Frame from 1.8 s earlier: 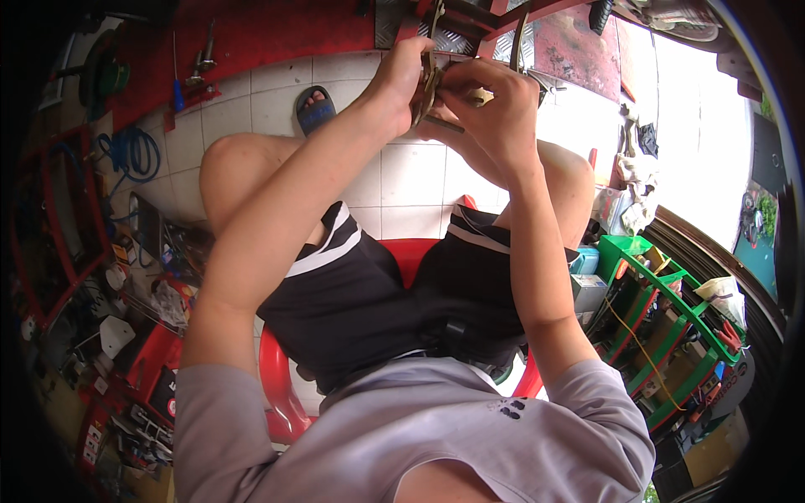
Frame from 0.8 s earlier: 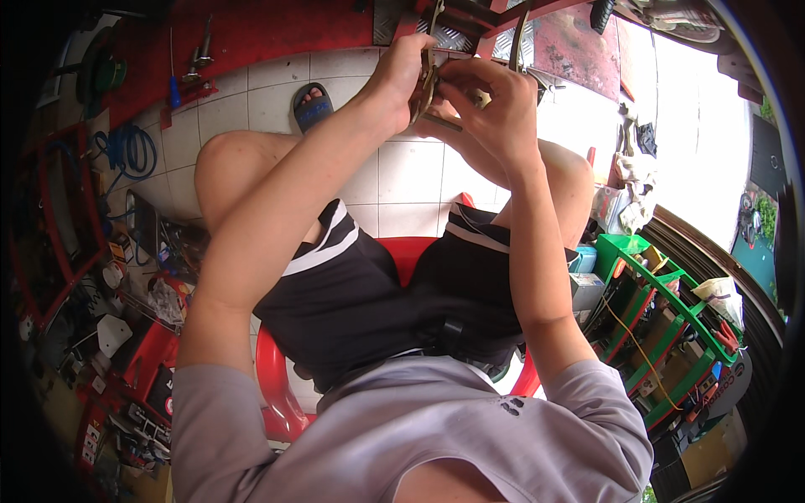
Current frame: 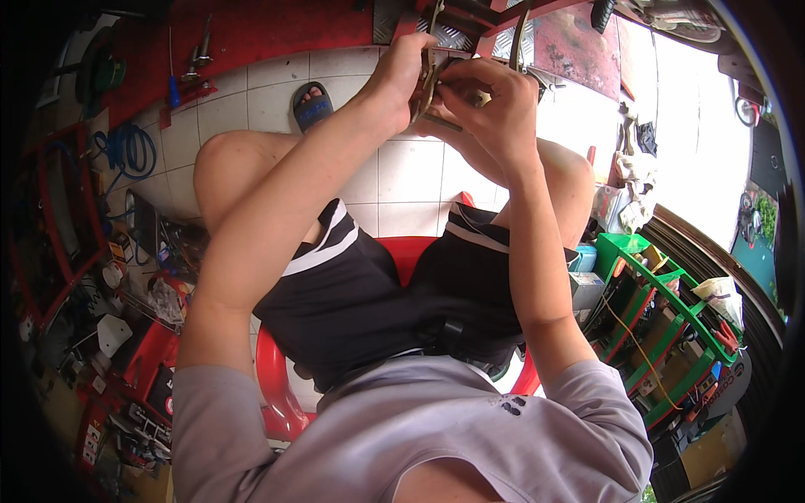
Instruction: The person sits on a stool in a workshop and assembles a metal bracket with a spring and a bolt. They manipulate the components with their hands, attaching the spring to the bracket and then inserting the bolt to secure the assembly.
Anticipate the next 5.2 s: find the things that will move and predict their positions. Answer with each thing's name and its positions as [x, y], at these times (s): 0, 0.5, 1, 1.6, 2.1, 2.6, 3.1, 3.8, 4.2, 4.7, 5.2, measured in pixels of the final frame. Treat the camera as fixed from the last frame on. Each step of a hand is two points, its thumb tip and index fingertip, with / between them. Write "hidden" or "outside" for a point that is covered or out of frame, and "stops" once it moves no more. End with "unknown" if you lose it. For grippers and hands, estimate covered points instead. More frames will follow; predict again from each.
brass-coloured metal bracket: [429, 98] [427, 96] [419, 92] [406, 88] [408, 89] [408, 90] [409, 89] [410, 90] [412, 91] [412, 91] [422, 92]
left hand: [442, 36]/[454, 55] [445, 36]/[456, 55] [427, 39]/[444, 56] [413, 41]/[434, 58] [414, 36]/[439, 63] [417, 38]/[428, 57] [414, 36]/[441, 61] [414, 37]/[441, 61] [419, 38]/[444, 62] [419, 40]/[441, 59] [430, 42]/[444, 61]
right hand: [449, 90]/[448, 73] [447, 93]/[448, 79] [442, 94]/[445, 82] [434, 96]/[436, 84] [437, 95]/[443, 83] [438, 95]/[440, 79] [440, 90]/[438, 74] [442, 91]/[441, 73] [443, 85]/[444, 64] [443, 85]/[446, 66] [443, 95]/[441, 75]

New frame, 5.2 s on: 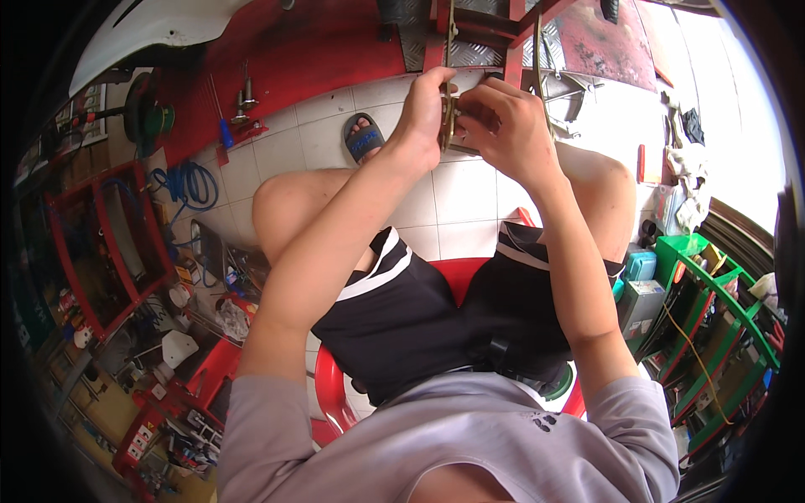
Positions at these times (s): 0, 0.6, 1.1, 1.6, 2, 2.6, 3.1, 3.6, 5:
brass-coloured metal bracket: [450, 119] [521, 123] [489, 75] [443, 14] [505, 56] [514, 135] [492, 134] [494, 134] [481, 135]
small metal bolt: hidden hidden hidden hidden hidden [424, 30] [478, 28] [464, 87] [451, 52]
left hand: [447, 69]/[466, 85] [485, 81]/[474, 92] [531, 93]/[500, 96] [531, 105]/[500, 107] [536, 134]/[507, 125] [497, 103]/[475, 109] [465, 98]/[457, 110] [462, 95]/[451, 80] [421, 48]/[419, 46]
right hand: [469, 120]/[464, 102] [508, 76]/[503, 68] [300, 84]/[302, 85] [270, 89]/[275, 89] [271, 90]/[271, 94] [406, 40]/[393, 34] [478, 18]/[475, 16] [474, 86]/[473, 70] [446, 52]/[456, 52]

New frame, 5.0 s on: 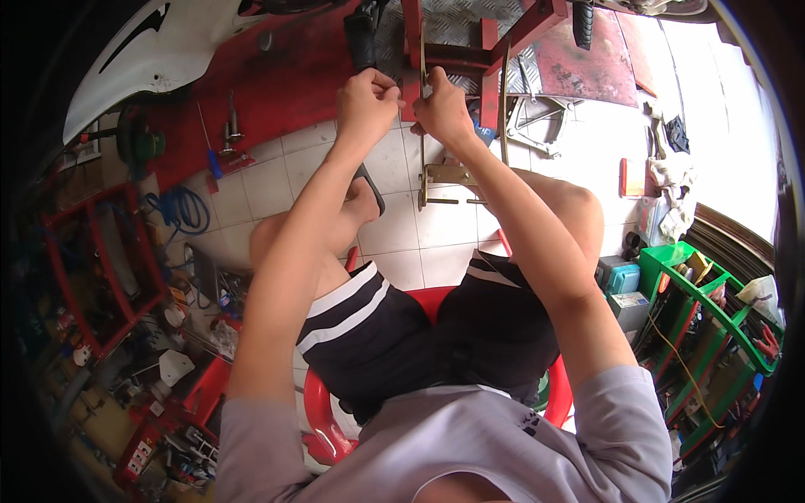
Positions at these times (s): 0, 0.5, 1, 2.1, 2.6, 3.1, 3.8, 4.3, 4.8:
brass-coloured metal bracket: [453, 172] [455, 175] [455, 176] [455, 176] [452, 175] [455, 174] [452, 171] [453, 147] [449, 150]
small metal bolt: [424, 91] [426, 92] [428, 93] [428, 92] [427, 91] [427, 91] [427, 91] [434, 72] hidden
left hand: [394, 88]/[393, 86] [411, 81]/[411, 79] [414, 80]/[413, 80] [410, 75]/[410, 71] [413, 80]/[412, 80] [411, 83]/[411, 83] [421, 81]/[414, 97] [429, 92]/[442, 116] [368, 83]/[354, 99]
right hand: [419, 91]/[429, 89] [418, 107]/[428, 89] [420, 104]/[429, 93] [420, 108]/[429, 90] [420, 107]/[427, 92] [420, 109]/[428, 90] [420, 113]/[431, 86] [431, 107]/[435, 77] [444, 73]/[432, 62]

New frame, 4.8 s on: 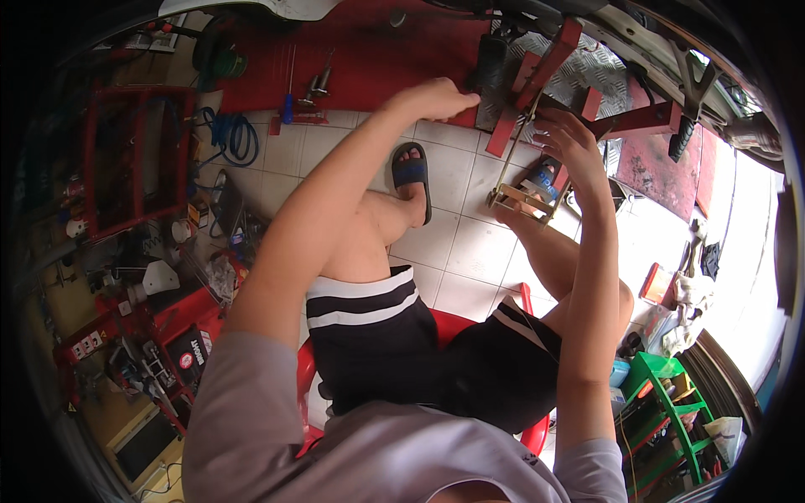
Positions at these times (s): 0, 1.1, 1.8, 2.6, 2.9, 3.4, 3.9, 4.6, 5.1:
large threaded bolt with disc head: [322, 83] [358, 82] [499, 26] [498, 24] [513, 27] [521, 23] [514, 19] stops
left hand: [475, 101]/[452, 110] [340, 70]/[353, 65] [471, 9]/[485, 4] [473, 1]/[499, 8] outside/[507, 16] [495, 4]/outside [492, 11]/outside outside/[500, 6] [475, 8]/outside
right hand: [552, 127]/[542, 111] [505, 170]/[504, 157] [569, 76]/[574, 53] [554, 59]/[571, 32] [556, 58]/[572, 32] [558, 62]/[575, 37] [558, 61]/[575, 36] [566, 63]/[574, 43] [572, 67]/[576, 48]

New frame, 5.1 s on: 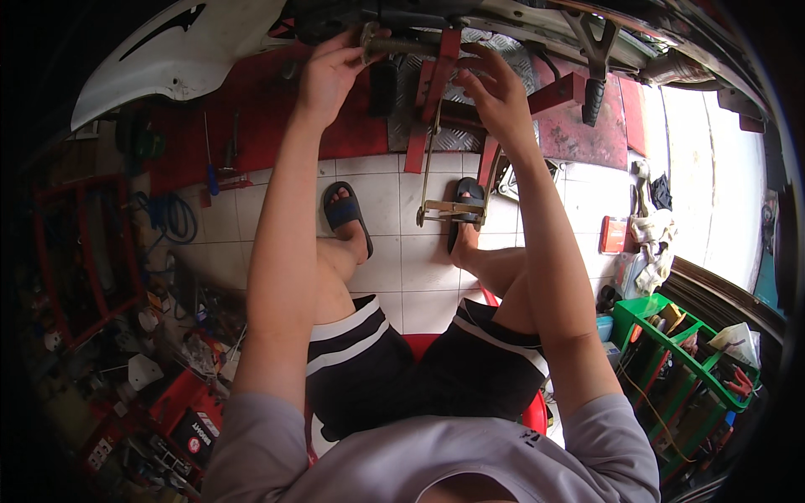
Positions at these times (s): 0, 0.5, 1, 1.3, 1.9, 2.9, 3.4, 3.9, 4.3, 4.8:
large threaded bolt with disc head: [392, 45] [390, 45] [391, 47] [392, 46] [399, 42] [399, 46] [399, 50] [440, 66] [462, 66] [450, 70]
left hand: [356, 43]/[380, 24] [357, 36]/[377, 22] [356, 45]/[375, 35] [368, 52]/[372, 26] [372, 55]/[372, 13] [381, 59]/[380, 13] [391, 67]/[385, 34] [439, 82]/[429, 52] [450, 61]/[444, 62] [451, 97]/[441, 53]
right hand: [463, 72]/[464, 51] [465, 69]/[458, 55] [459, 72]/[455, 54] [460, 70]/[457, 53] [462, 71]/[459, 55] [465, 69]/[460, 54] [434, 72]/[453, 52] [475, 82]/[480, 57] [490, 86]/[497, 57] [477, 106]/[487, 109]

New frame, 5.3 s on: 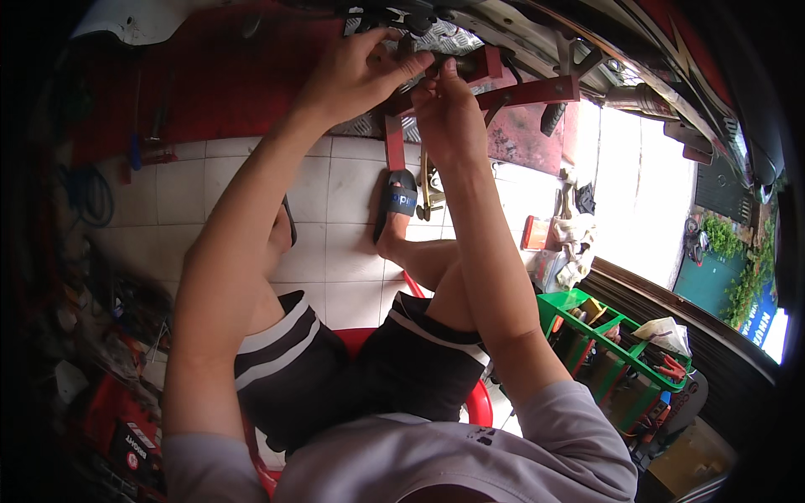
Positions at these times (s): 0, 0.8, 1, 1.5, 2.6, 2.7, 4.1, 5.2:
large threaded bolt with disc head: [438, 60] [427, 59] [423, 57] [414, 57] [403, 51] [393, 48] [432, 56] [428, 55]
left hand: [419, 70]/[410, 42] [404, 59]/[402, 39] [398, 45]/[393, 57] [382, 59]/[390, 47] [382, 41]/[386, 36] [377, 56]/[377, 40] [431, 60]/[437, 40] [433, 65]/[439, 41]
right hand: [452, 61]/[437, 59] [438, 78]/[427, 73] [428, 93]/[414, 92] [454, 94]/[440, 94] [471, 80]/[460, 61] [472, 80]/[460, 61] [460, 94]/[449, 90] [467, 90]/[456, 87]

